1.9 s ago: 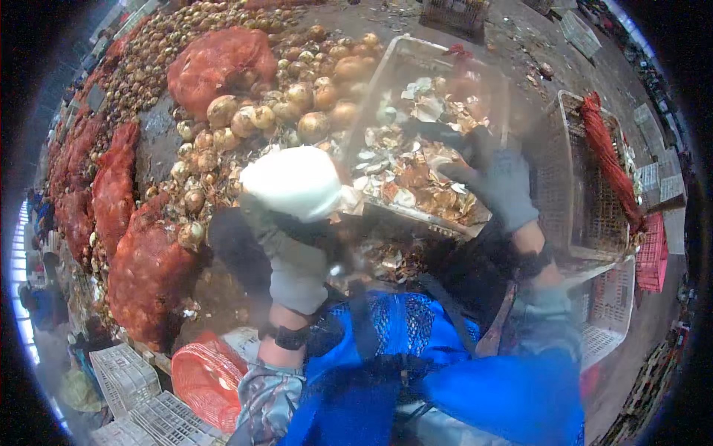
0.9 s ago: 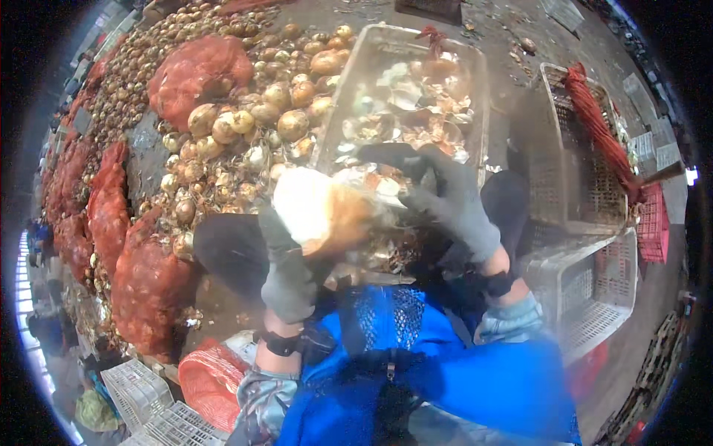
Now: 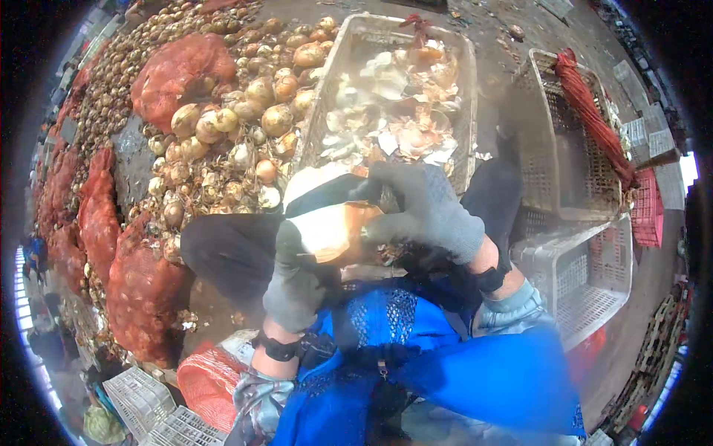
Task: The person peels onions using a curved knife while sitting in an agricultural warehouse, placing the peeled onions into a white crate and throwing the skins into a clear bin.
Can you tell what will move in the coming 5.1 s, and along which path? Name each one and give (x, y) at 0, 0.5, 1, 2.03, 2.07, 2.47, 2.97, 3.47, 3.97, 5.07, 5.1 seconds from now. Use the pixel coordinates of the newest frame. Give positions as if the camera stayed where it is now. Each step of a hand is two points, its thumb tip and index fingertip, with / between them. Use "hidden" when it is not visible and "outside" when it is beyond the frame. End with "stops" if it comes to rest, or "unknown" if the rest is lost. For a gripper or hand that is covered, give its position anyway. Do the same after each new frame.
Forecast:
large white onion: (331, 212) (324, 212) (327, 212) (319, 205) (319, 205) (287, 211) (307, 212) (308, 197) (270, 181) (284, 186) (288, 184)
curved knife with wooden handle: (351, 187) (345, 171) (351, 192) (344, 239) (343, 239) (355, 213) (369, 191) (389, 198) (435, 195) (430, 144) (437, 141)
left hand: (285, 235)/(323, 206) (271, 235)/(327, 207) (278, 226)/(337, 199) (338, 288)/(332, 266) (336, 290)/(333, 265) (290, 244)/(272, 204) (340, 256)/(288, 174) (332, 233)/(277, 188) (323, 249)/(273, 199) (291, 229)/(270, 191) (281, 223)/(269, 188)
right hand: (357, 232)/(367, 187) (348, 216)/(366, 174) (351, 224)/(373, 200) (349, 260)/(368, 227) (349, 262)/(368, 228) (360, 261)/(349, 240) (359, 259)/(348, 250) (373, 247)/(353, 220) (406, 217)/(403, 205) (414, 165)/(423, 150) (421, 155)/(436, 139)

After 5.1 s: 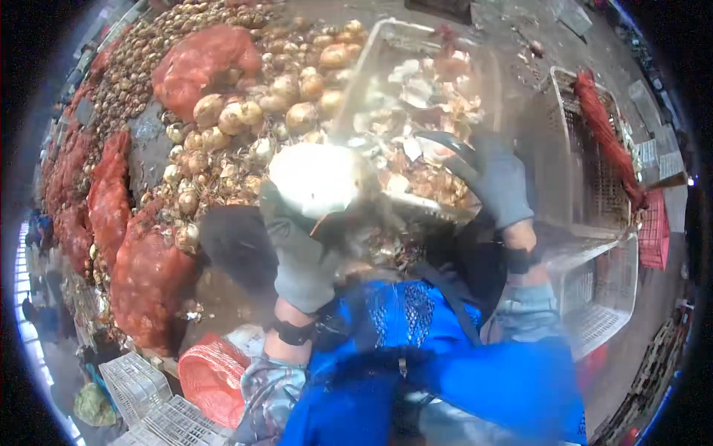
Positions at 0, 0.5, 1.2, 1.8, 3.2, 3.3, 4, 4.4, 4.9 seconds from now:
large white onion: (319, 181) (357, 183) (348, 187) (336, 176) (351, 199) (354, 204) (361, 207) stops
curved knife with wooden handle: (462, 151) (380, 175) (377, 183) (398, 283) (389, 169) (388, 179) (390, 200) (387, 193) (385, 204)
left hand: (310, 218)/(298, 183) (306, 182)/(362, 161) (327, 198)/(345, 170) (346, 237)/(323, 178) (318, 235)/(347, 210) (299, 236)/(358, 207) (315, 217)/(376, 191) (309, 212)/(374, 188) (382, 241)/(374, 205)
right hand: (447, 162)/(462, 148) (379, 231)/(419, 172) (376, 228)/(413, 185) (410, 268)/(416, 247) (391, 213)/(406, 182) (389, 225)/(404, 183) (387, 230)/(398, 200) (387, 242)/(402, 201) (390, 235)/(406, 207)

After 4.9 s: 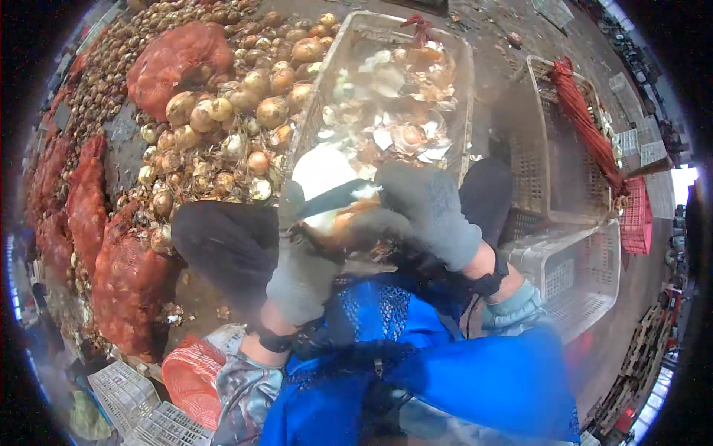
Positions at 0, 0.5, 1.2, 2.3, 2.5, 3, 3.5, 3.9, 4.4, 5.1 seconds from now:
large white onion: (332, 194) (326, 199) (311, 209) (292, 170) (293, 183) (303, 170) (296, 178) (305, 167) (280, 182) (269, 186)
curved knife with wooden handle: (354, 192) (351, 256) (386, 176) (370, 161) hidden hidden hidden hidden (371, 196) (448, 173)
large piece of onion peel: hidden hidden hidden hidden hidden hidden hidden (358, 210) (339, 215) (392, 211)
left hand: (353, 230)/(344, 194) (337, 287)/(341, 261) (318, 229)/(279, 174) (301, 199)/(228, 173) (333, 238)/(282, 184) (341, 174)/(304, 127) (314, 185)/(295, 147) (331, 210)/(292, 170) (301, 195)/(232, 158) (318, 228)/(286, 183)
right hand: (360, 224)/(377, 195) (360, 265)/(379, 233) (377, 238)/(365, 230) (347, 201)/(345, 154) (353, 204)/(355, 151) (344, 189)/(347, 139) (333, 198)/(332, 156) (375, 215)/(368, 176) (352, 222)/(353, 188) (426, 229)/(398, 164)

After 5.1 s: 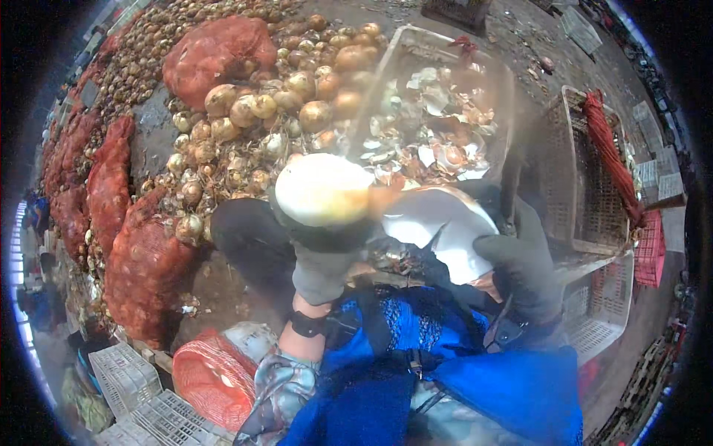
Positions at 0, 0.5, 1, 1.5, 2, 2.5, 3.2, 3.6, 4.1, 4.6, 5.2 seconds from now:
large white onion: (323, 191) (336, 203) (322, 224) (356, 196) (400, 181) (395, 161) (404, 151) (400, 144) (405, 167) (392, 200) (379, 180)
curved knife with wooden handle: (507, 201) (498, 179) (492, 166) (460, 198) (459, 171) (434, 186) (431, 165) (443, 146) (457, 155) (456, 187) (403, 201)
large piece of onion peel: (440, 229) (482, 224) (457, 133) stops
left hand: (370, 238)/(339, 190) (327, 230)/(343, 200) (361, 243)/(352, 208) (293, 197)/(375, 170) (372, 193)/(390, 175) (401, 170)/(361, 145) (404, 162)/(368, 126) (418, 154)/(383, 124) (345, 167)/(395, 165) (388, 257)/(374, 204) (383, 222)/(383, 194)
right hand: (485, 249)/(460, 187) (534, 246)/(513, 193) (494, 164)/(482, 156) (447, 249)/(444, 214) (451, 223)/(464, 172) (434, 225)/(448, 182) (439, 217)/(445, 170) (436, 177)/(438, 174) (448, 179)/(439, 175) (464, 215)/(452, 206) (419, 228)/(416, 182)

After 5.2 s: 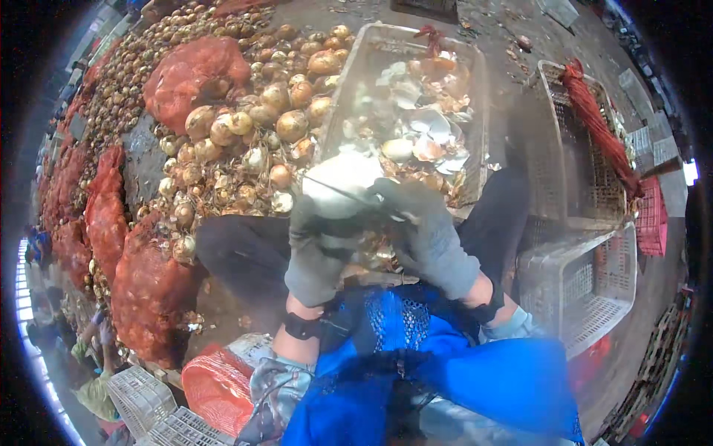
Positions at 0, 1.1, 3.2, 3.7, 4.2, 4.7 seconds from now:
large white onion: (342, 185) (341, 205) (369, 244) (367, 244) (369, 248) (372, 250)
curved knife with wooden handle: (367, 203) (443, 144) (408, 218) (408, 228) (394, 251) (409, 220)
left hand: (350, 226)/(349, 198) (274, 221)/(349, 181) (392, 283)/(335, 178) (378, 277)/(334, 190) (370, 272)/(343, 200) (373, 278)/(349, 205)
right hand: (389, 228)/(375, 183) (458, 152)/(446, 123) (448, 216)/(415, 200) (449, 223)/(413, 206) (426, 247)/(403, 222) (443, 224)/(416, 202)

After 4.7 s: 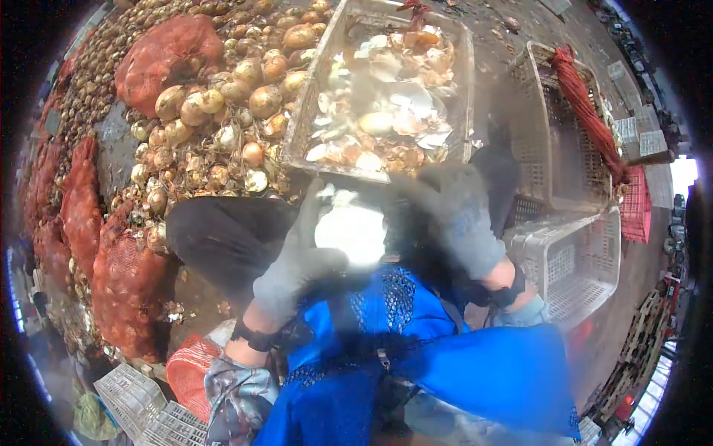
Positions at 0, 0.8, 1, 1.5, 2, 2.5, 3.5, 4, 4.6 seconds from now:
large white onion: (351, 230) (247, 195) (240, 192) (247, 197) (163, 347) (165, 284) (191, 386) hidden hidden
curved knife with wooden handle: (390, 196) (437, 151) (383, 158) (376, 139) (379, 83) (270, 269) (377, 106) (501, 138) (508, 137)
left hand: (353, 262)/(325, 182) (307, 213)/(276, 177) (231, 204)/(255, 162) (207, 222)/(251, 168) (150, 377)/(150, 322) (142, 332)/(156, 262) (187, 387)/(186, 388) (272, 177)/(224, 144) (387, 130)/(363, 128)
right hand: (427, 201)/(398, 178) (426, 192)/(433, 161) (387, 206)/(399, 151) (380, 161)/(371, 118) (395, 130)/(397, 99) (307, 303)/(266, 260) (391, 153)/(390, 126) (499, 150)/(497, 128) (511, 163)/(490, 134)

